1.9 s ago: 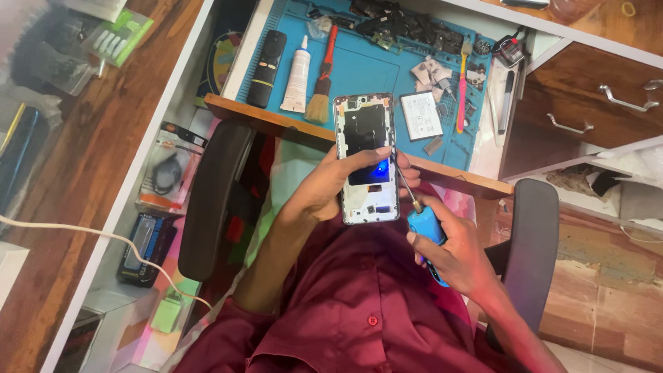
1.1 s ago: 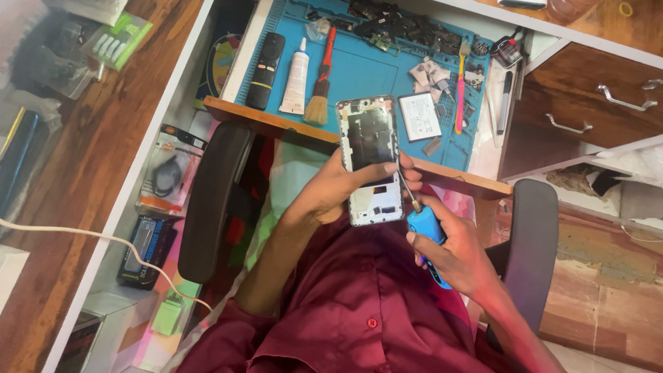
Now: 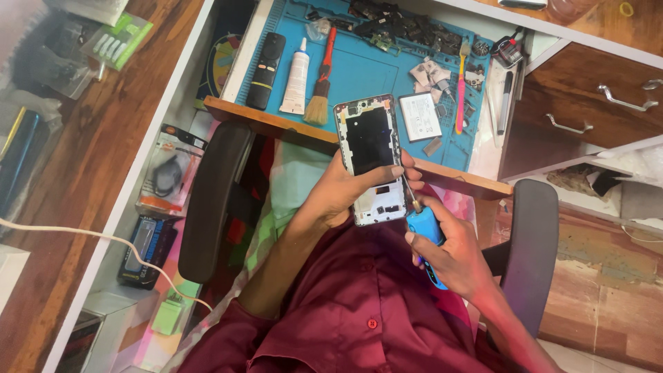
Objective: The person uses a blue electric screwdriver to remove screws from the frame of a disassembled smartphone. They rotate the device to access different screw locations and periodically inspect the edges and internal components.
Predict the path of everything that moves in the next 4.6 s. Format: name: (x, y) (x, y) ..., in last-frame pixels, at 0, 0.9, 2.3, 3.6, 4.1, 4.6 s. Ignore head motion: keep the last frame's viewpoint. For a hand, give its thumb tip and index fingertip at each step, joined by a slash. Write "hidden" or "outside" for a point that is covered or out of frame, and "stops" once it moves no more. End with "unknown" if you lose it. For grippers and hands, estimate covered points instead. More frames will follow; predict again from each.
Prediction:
disassembled smartphone frame: (371, 161) (383, 168) (385, 168) (352, 148) (350, 146) (378, 156)
blue electric screwdriver: (427, 236) (431, 229) (435, 239) (440, 262) (453, 255) (438, 241)
left hand: (400, 173)/(406, 158) (407, 181)/(417, 163) (407, 183)/(423, 162) (373, 140)/(390, 131) (371, 139)/(390, 120) (403, 161)/(415, 145)
right hand: (410, 235)/(411, 203) (413, 228)/(413, 206) (418, 238)/(419, 203) (424, 258)/(418, 226) (434, 260)/(427, 214) (428, 228)/(415, 199)

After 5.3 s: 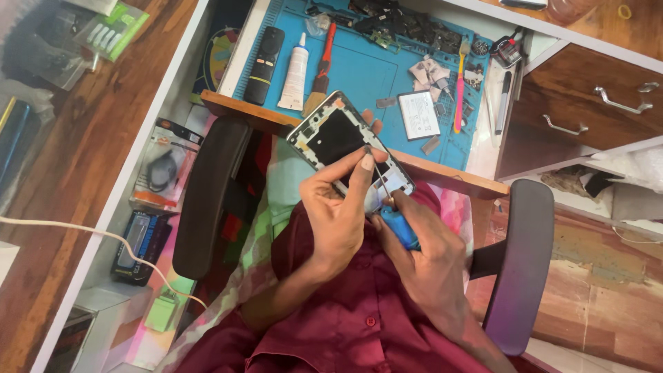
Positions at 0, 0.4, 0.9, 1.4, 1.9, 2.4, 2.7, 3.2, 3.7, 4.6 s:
disassembled smartphone frame: (349, 151) (270, 119) (434, 189) (409, 177) (387, 170) (386, 171) (385, 173) (383, 181) (370, 176) (367, 176)
blue electric screwdriver: (399, 226) (396, 266) (479, 216) (569, 187) (572, 170) (501, 127) (524, 123) (589, 131) (460, 213) (445, 217)
left hand: (366, 160)/(379, 155) (286, 113)/(296, 102) (437, 204)/(449, 174) (423, 188)/(443, 166) (413, 160)/(393, 91) (402, 156)/(384, 95) (397, 152)/(384, 97) (393, 155)/(390, 95) (391, 158)/(390, 95) (387, 147)/(403, 129)
right hand: (377, 221)/(394, 193) (372, 263)/(383, 238) (447, 198)/(476, 182) (544, 173)/(571, 159) (550, 150)/(565, 140) (489, 132)/(494, 114) (508, 120)/(523, 104) (560, 115)/(587, 113) (443, 224)/(448, 176) (431, 232)/(435, 185)

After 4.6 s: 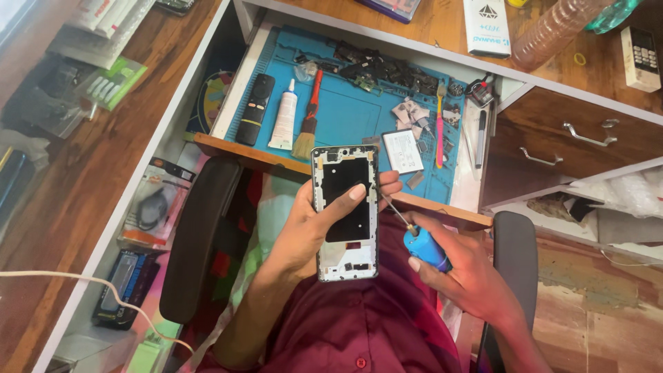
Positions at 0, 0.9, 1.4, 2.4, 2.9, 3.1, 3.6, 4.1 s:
disassembled smartphone frame: (345, 213) (353, 213) (362, 215) (360, 216) (370, 222) stops
blue electric screwdriver: (425, 248) (420, 242) (423, 243) (420, 247) (425, 241) (428, 239) (455, 239) (431, 243)
left hand: (360, 187)/(376, 169) (365, 188)/(384, 171) (374, 193)/(391, 168) (374, 193)/(390, 165) (386, 203)/(401, 180) (384, 203)/(402, 181) (376, 203)/(395, 177) (379, 202)/(395, 175)
right hand: (412, 263)/(412, 218) (406, 253)/(409, 208) (407, 249)/(412, 206) (404, 252)/(410, 209) (410, 246)/(417, 203) (412, 245)/(419, 204) (439, 242)/(442, 201) (415, 249)/(424, 206)

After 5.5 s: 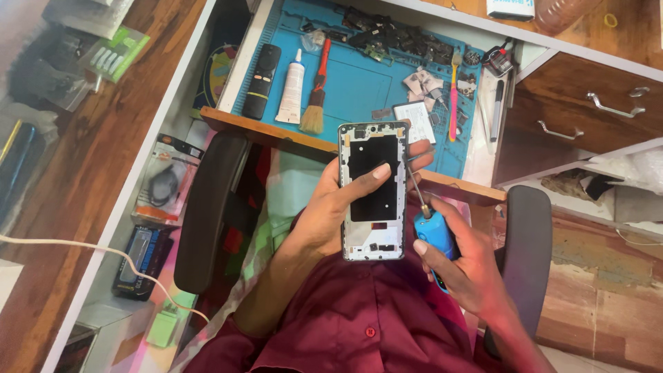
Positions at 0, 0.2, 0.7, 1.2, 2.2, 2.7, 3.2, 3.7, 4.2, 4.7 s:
disassembled smartphone frame: (373, 191) (360, 179) (378, 184) (348, 178) (416, 195) (414, 183) (382, 218) stops
blue electric screwdriver: (435, 238) (436, 252) (420, 253) (402, 233) (481, 226) (514, 226) (609, 168) (526, 195) (480, 224) (488, 225)
left hand: (384, 169)/(406, 140) (371, 155)/(349, 106) (406, 191)/(414, 192) (377, 177)/(386, 171) (441, 232)/(444, 210) (445, 225)/(466, 196) (347, 137)/(411, 120) (352, 139)/(418, 128) (353, 139)/(429, 143) (361, 143)/(432, 158)
right hand: (418, 244)/(426, 202) (421, 258)/(415, 216) (424, 232)/(402, 226) (390, 220)/(394, 202) (445, 213)/(471, 192) (484, 213)/(505, 198) (576, 158)/(599, 157) (504, 197)/(515, 135) (473, 246)/(466, 177) (478, 248)/(475, 181)

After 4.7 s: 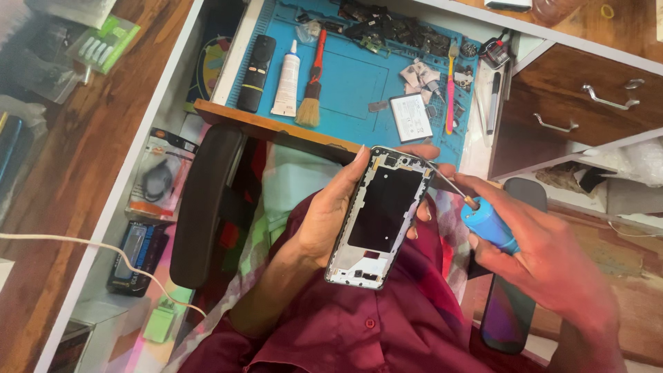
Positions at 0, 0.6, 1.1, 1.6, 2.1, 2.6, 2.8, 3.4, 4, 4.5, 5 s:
blue electric screwdriver: (487, 224) (490, 223) (499, 224) (501, 221) (504, 239) (504, 233) (502, 233) (518, 228) (508, 247) (504, 253) (464, 266)
left hand: (361, 141)/(432, 157) (359, 141)/(433, 151) (361, 139)/(433, 156) (372, 140)/(440, 162) (368, 142)/(440, 158) (370, 143)/(438, 160) (369, 142)/(437, 161) (377, 147)/(443, 168) (359, 142)/(435, 159) (355, 139)/(433, 154) (340, 138)/(421, 139)
right hand: (477, 247)/(475, 180) (481, 246)/(476, 179) (491, 249)/(479, 181) (492, 244)/(482, 176) (500, 264)/(486, 198) (498, 258)/(489, 193) (496, 259)/(489, 195) (498, 245)/(498, 183) (488, 269)/(487, 195) (483, 271)/(486, 201) (448, 268)/(444, 210)

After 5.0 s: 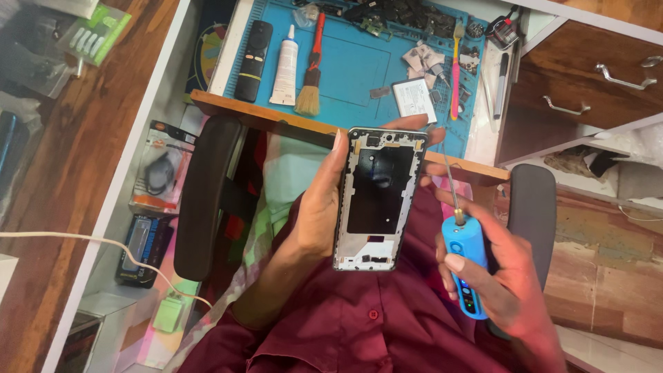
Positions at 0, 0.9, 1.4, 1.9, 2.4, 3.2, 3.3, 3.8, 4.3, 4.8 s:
disassembled smartphone frame: (377, 199) (378, 200) (382, 204) (381, 204) (381, 206) (384, 204) (384, 204) (386, 207) (385, 214) (384, 224)
blue electric screwdriver: (465, 255) (449, 253) (441, 252) (443, 251) (449, 254) (437, 260) (437, 260) (441, 261) (463, 250) (503, 240)
left hand: (336, 124)/(421, 125) (336, 127)/(413, 120) (338, 130)/(415, 124) (340, 132)/(414, 128) (337, 131)/(415, 129) (338, 136)/(411, 128) (340, 138)/(411, 128) (344, 138)/(414, 132) (351, 131)/(422, 140) (356, 139)/(429, 156)
right hand: (449, 258)/(445, 198) (434, 254)/(434, 200) (424, 248)/(427, 205) (426, 247)/(431, 201) (433, 251)/(441, 205) (421, 258)/(423, 208) (421, 258)/(424, 207) (424, 257)/(426, 210) (447, 252)/(448, 205) (480, 248)/(489, 191)

